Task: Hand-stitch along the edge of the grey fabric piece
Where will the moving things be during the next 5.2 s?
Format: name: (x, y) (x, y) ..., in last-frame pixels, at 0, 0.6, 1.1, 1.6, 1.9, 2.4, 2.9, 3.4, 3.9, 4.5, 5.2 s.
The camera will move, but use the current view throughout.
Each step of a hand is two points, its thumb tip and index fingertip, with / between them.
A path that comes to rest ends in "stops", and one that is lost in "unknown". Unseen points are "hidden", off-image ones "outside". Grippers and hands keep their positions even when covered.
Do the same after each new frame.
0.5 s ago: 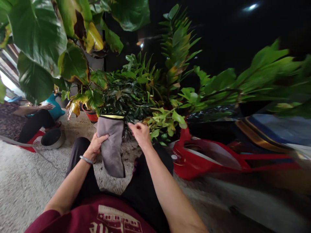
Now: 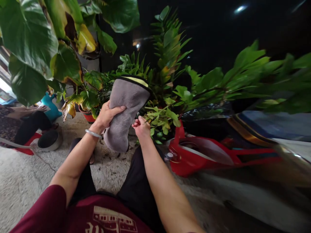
grey fabric piece: (125, 111) (127, 111) (121, 119) (124, 118) (121, 133) (123, 122) (117, 116) (114, 110) (116, 125) (115, 129) (113, 112)
sewing needle with thread: (138, 118) (136, 125) (138, 119) (140, 120) hidden hidden hidden hidden hidden hidden hidden
left hand: (126, 109)/(122, 105) (128, 108)/(125, 104) (123, 112)/(122, 109) (130, 108)/(128, 105) (130, 126)/(127, 124) (126, 116)/(123, 113) (118, 112)/(115, 107) (116, 109)/(115, 102) (120, 123)/(118, 118) (119, 129)/(117, 120) (113, 110)/(110, 106)
right hand: (139, 115)/(140, 119) (133, 124)/(137, 126) (138, 117)/(139, 121) (140, 115)/(140, 119) (140, 117)/(140, 120) (138, 118)/(138, 121) stops

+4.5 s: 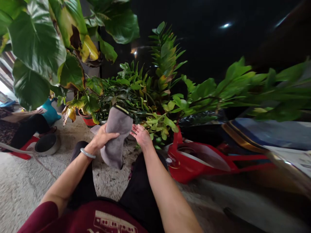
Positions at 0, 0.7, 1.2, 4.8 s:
grey fabric piece: (117, 135) (115, 117) (118, 123) (109, 141)
left hand: (120, 135)/(118, 125) (115, 116)/(111, 112) (117, 122)/(114, 117) (107, 135)/(107, 131)
right hand: (137, 124)/(138, 126) (136, 125)/(137, 126) (136, 126)/(136, 128) (126, 125)/(131, 130)

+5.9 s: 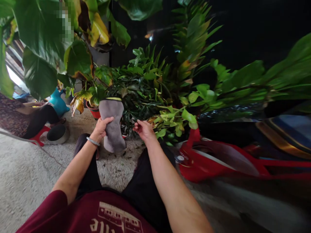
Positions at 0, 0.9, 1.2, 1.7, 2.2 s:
grey fabric piece: (113, 124) (121, 156) (135, 150) (125, 141) (141, 129)
sewing needle with thread: (137, 121) (115, 121) (104, 121) (110, 122) (115, 123)
left hand: (113, 119)/(111, 117) (121, 151)/(125, 146) (108, 122)/(107, 121) (125, 138)/(123, 133) (111, 122)/(115, 127)
right hand: (135, 120)/(140, 124) (113, 157)/(111, 137) (135, 142)/(134, 136) (123, 142)/(124, 138) (137, 123)/(141, 122)

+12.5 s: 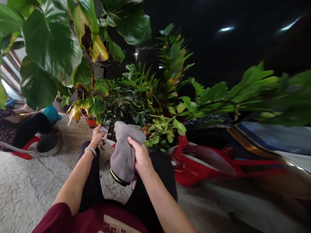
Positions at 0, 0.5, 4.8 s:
grey fabric piece: (125, 151) (126, 151) (135, 129)
right hand: (130, 135)/(130, 134) (131, 135)/(131, 135) (134, 126)/(135, 125)

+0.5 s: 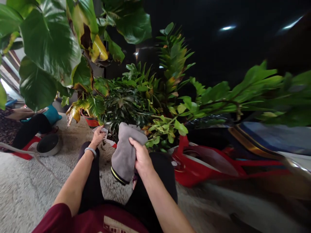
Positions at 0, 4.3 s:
grey fabric piece: (126, 151) (135, 129)
right hand: (131, 136)/(131, 136) (134, 127)/(135, 125)

